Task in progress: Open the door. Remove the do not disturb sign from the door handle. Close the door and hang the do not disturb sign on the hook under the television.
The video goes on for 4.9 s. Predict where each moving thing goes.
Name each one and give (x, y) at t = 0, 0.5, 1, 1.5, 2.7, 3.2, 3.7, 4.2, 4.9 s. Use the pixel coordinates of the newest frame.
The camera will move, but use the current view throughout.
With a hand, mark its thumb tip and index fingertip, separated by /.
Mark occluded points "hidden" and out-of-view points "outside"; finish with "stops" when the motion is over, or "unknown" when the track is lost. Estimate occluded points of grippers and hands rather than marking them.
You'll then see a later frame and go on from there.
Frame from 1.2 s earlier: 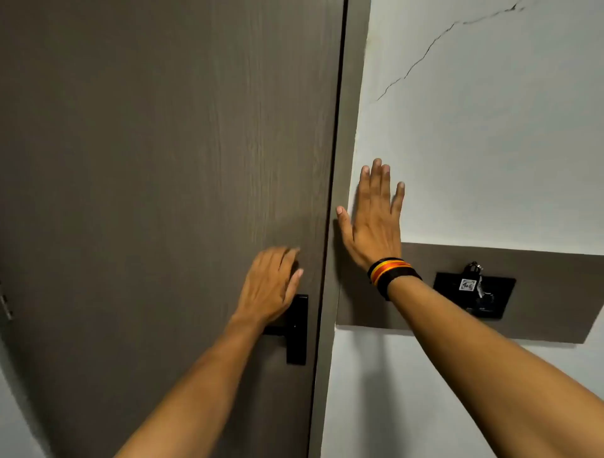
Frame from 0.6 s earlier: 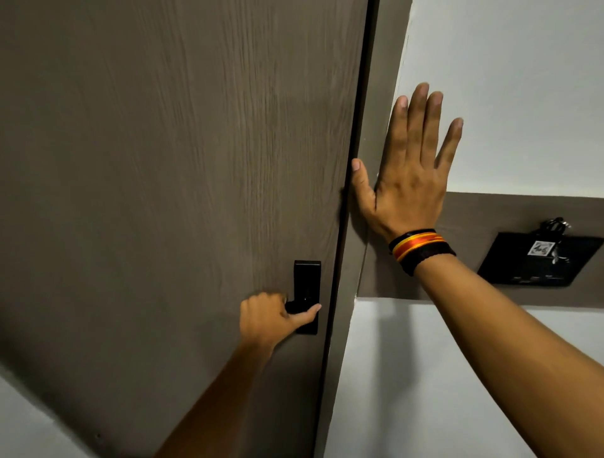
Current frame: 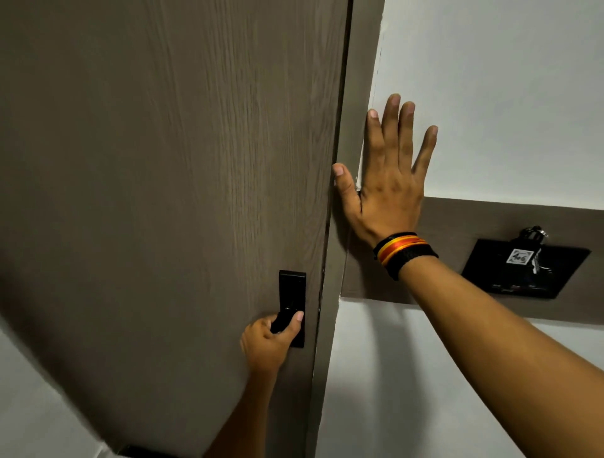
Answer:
brown wooden door with black handle: (179, 217) (147, 234) (92, 268) (42, 353) outside (48, 363) (118, 289) (150, 258) (165, 235)
white do not disturb sign: hidden hidden hidden hidden outside (219, 373) (329, 304) (386, 296) (381, 292)
left hand: (303, 314)/(277, 341) (280, 372)/(228, 380) outside outside outside outside outside (284, 360)/(251, 378) (302, 304)/(268, 328)
right hand: (339, 155)/(380, 108) (342, 334)/(336, 319) (266, 443)/(245, 418) outside outside/(132, 456) (209, 341)/(224, 365) (322, 272)/(329, 296) (376, 263)/(379, 286) (371, 261)/(373, 281)

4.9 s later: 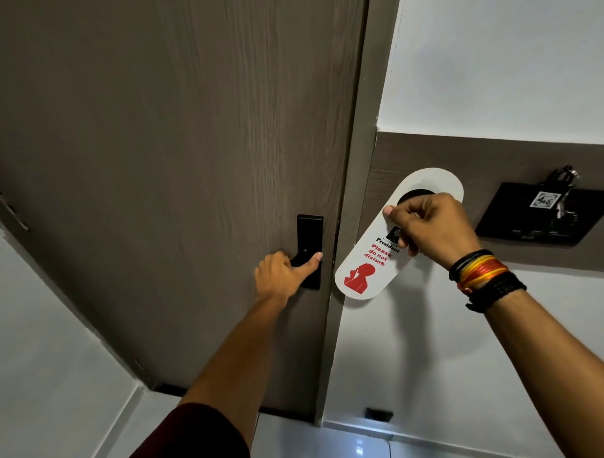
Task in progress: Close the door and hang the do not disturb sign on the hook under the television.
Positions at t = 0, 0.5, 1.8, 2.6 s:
white do not disturb sign: (396, 235) (402, 231) (425, 252) outside
left hand: (317, 253)/(285, 274) (320, 247)/(288, 267) (396, 249)/(404, 258) outside
right hand: (388, 206)/(389, 225) (393, 203)/(396, 225) (451, 277)/(440, 280) outside

